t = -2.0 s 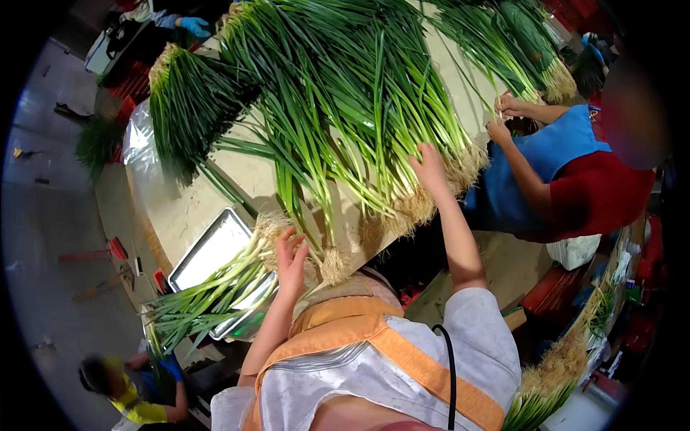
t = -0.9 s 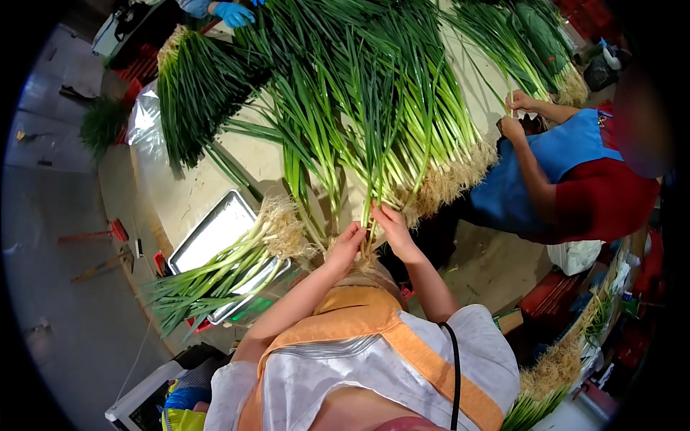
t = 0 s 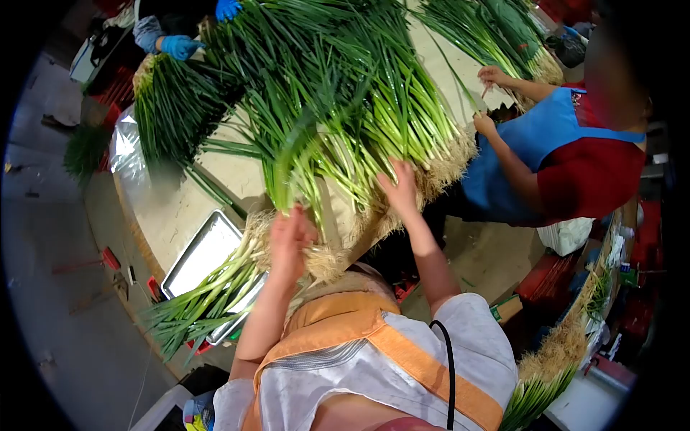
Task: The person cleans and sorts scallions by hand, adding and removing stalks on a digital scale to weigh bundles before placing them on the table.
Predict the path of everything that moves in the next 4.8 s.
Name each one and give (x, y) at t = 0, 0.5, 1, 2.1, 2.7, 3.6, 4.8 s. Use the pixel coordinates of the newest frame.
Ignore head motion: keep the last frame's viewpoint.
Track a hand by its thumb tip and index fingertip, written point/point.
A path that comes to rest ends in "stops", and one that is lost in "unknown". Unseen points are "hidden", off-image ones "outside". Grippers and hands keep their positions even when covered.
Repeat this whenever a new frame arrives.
small bunch of scallions: (287, 178) (269, 197) (269, 184) (193, 222) (178, 233) (194, 221) (313, 195)
left hand: (295, 207)/(302, 210) (271, 229)/(281, 229) (287, 221)/(291, 219) (204, 258)/(213, 251) (207, 274)/(211, 264) (224, 267)/(225, 256) (340, 232)/(338, 226)
right hand: (379, 175)/(390, 157) (407, 124)/(415, 114) (356, 172)/(354, 177) (357, 212)/(361, 186) (335, 203)/(343, 184) (369, 162)/(369, 152) (347, 183)/(338, 178)

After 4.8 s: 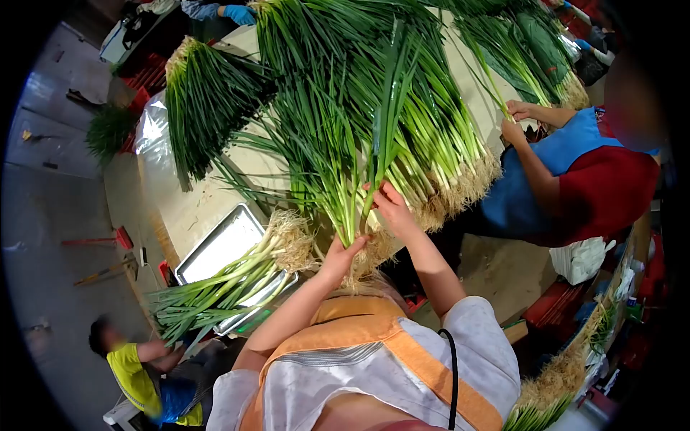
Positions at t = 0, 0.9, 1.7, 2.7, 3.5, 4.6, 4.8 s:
small bunch of scallions: (341, 199) (338, 201) (371, 238) (394, 384) (462, 350) (493, 366) (503, 375)
thick leafy scallion: (377, 172) (377, 179) (395, 224) (414, 399) (489, 396) hidden hidden
left hand: (363, 239)/(361, 233) (359, 246)/(353, 234) (339, 300)/(347, 281) (343, 379)/(351, 375) (430, 365)/(427, 367) (480, 383)/(482, 380) (483, 395)/(481, 386)
right hand: (375, 192)/(366, 186) (386, 157)/(378, 162) (442, 197)/(386, 178) (441, 408)/(438, 385) (502, 390)/(501, 386) (500, 370)/(495, 363) (506, 382)/(491, 377)

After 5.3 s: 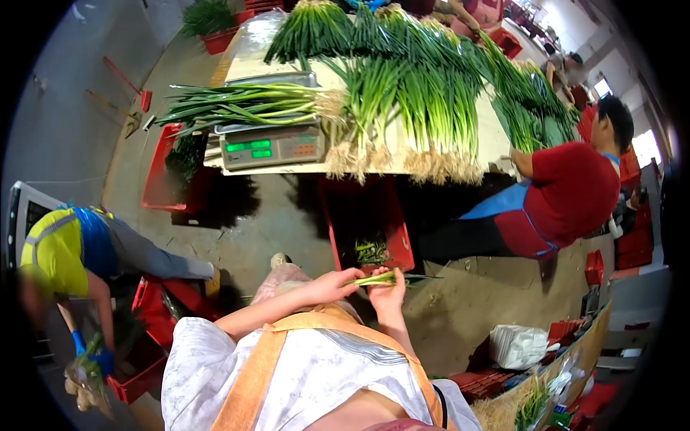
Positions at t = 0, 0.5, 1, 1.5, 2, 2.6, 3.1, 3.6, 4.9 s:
large bundle of scallions: (254, 105) (254, 105) (254, 105) (254, 105) (254, 105) (254, 105) (254, 105) (254, 105) (222, 98)
small bunch of scallions: (383, 279) (362, 187) (386, 54) (379, 103) hidden hidden hidden hidden hidden
single scallion: hidden hidden hidden hidden (373, 89) (253, 55) (247, 87) hidden hidden
left hand: (357, 287)/(361, 277) (276, 206)/(277, 194) (238, 182)/(237, 179) (253, 154)/(252, 153) (248, 128)/(249, 127) (235, 121)/(236, 122) (192, 135)/(192, 135) (254, 115)/(254, 92) (262, 110)/(264, 81)
right hand: (397, 269)/(389, 269) (366, 169)/(380, 164) (372, 48)/(384, 43) (370, 118)/(375, 112) (365, 102)/(365, 105) (294, 63)/(290, 61) (306, 80)/(303, 70) (301, 87)/(298, 77) (302, 109)/(292, 78)

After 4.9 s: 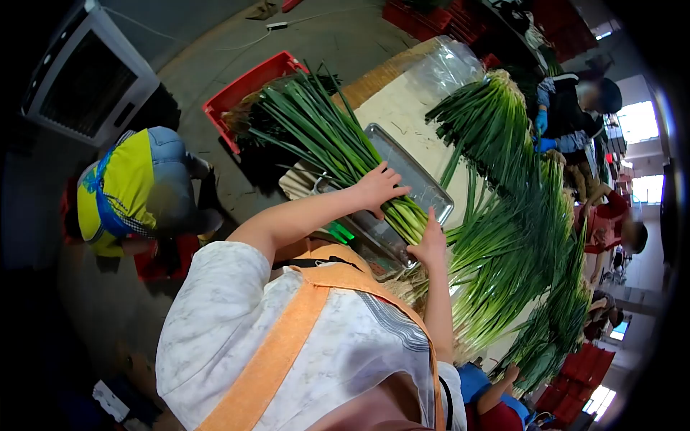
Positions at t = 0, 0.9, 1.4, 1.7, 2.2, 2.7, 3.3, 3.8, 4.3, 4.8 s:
large bundle of scallions: (354, 157) (365, 188) (365, 186) (384, 162) (383, 113) (398, 121) stops
left hand: (379, 215)/(410, 188) (389, 233)/(422, 218) (395, 218)/(420, 214) (413, 189)/(435, 182) (396, 135)/(417, 125) (450, 134)/(450, 122) (465, 155)/(464, 149) (556, 164)/(559, 169) (441, 354)/(442, 350) (426, 324)/(424, 326)
right hand: (410, 248)/(435, 208) (460, 271)/(457, 263) (447, 278)/(445, 274) (408, 277)/(434, 280) unknown

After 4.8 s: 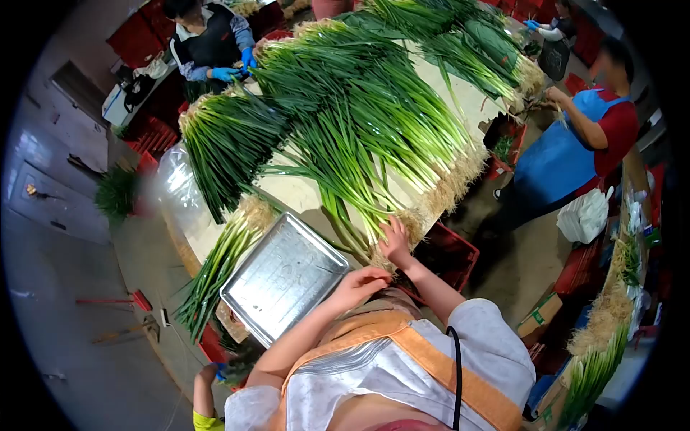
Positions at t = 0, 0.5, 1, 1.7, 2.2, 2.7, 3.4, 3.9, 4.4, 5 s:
single long scallion: hidden hidden (379, 165) (346, 225) (373, 231) (345, 211) (333, 195) (325, 202) (327, 203) (327, 208)
left hand: (381, 280)/(387, 278) (317, 292)/(321, 290) (305, 299)/(308, 297) (346, 282)/(350, 276) (347, 312)/(350, 302) (343, 294)/(343, 285) (326, 265)/(330, 260) stops
right hand: (383, 239)/(383, 225) (368, 206)/(371, 203) (385, 182)/(382, 184) (347, 242)/(341, 244) (380, 201)/(371, 203) (357, 202)/(350, 185) (418, 166)/(428, 141) (423, 156)/(432, 142) (440, 149)/(446, 133) (403, 189)/(404, 163)

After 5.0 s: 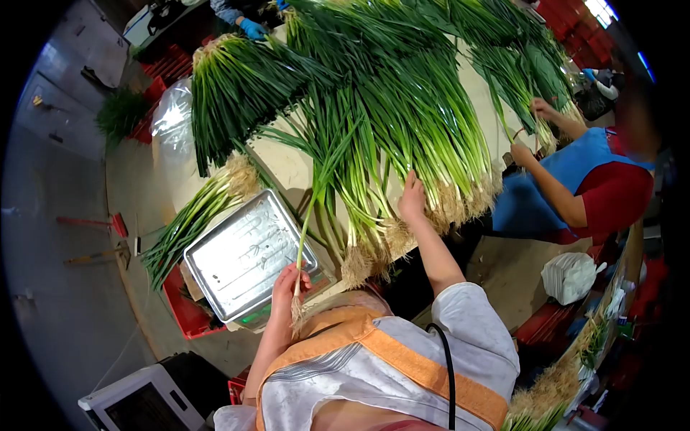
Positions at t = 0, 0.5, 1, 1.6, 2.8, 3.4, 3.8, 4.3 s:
single long scallion: (311, 204) (310, 209) (314, 214) (306, 215) (302, 219) (318, 217) (287, 210) (300, 211)
handful of scallions: (404, 151) (385, 178) (409, 174) (373, 185) (363, 187) hidden hidden hidden
right hand: (402, 198)/(413, 171) (390, 212)/(401, 183) (405, 205)/(407, 199) (375, 223)/(391, 198) (389, 181)/(386, 181) (378, 239)/(381, 235) (370, 225)/(368, 225) (368, 231)/(365, 227)

